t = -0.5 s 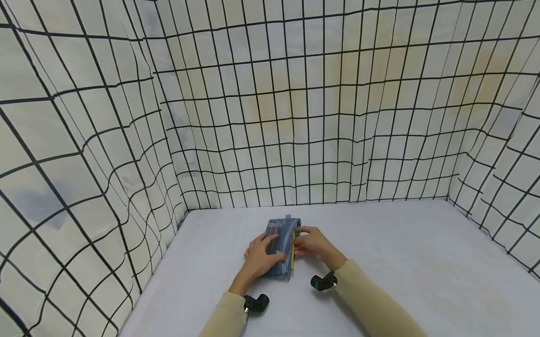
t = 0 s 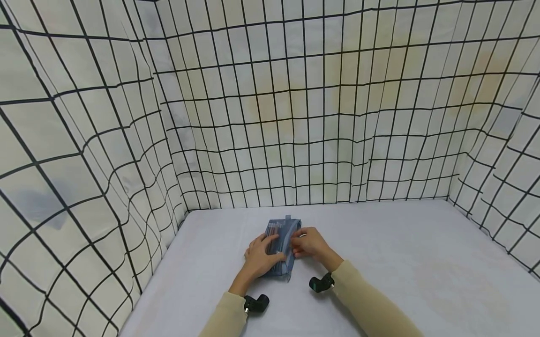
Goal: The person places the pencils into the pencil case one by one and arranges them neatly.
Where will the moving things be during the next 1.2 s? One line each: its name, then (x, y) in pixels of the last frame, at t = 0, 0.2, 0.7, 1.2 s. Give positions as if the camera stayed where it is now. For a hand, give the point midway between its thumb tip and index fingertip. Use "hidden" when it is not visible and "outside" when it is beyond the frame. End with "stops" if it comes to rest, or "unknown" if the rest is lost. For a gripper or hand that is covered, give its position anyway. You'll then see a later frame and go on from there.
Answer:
right hand: (281, 239) (284, 241) (301, 249) (319, 255)

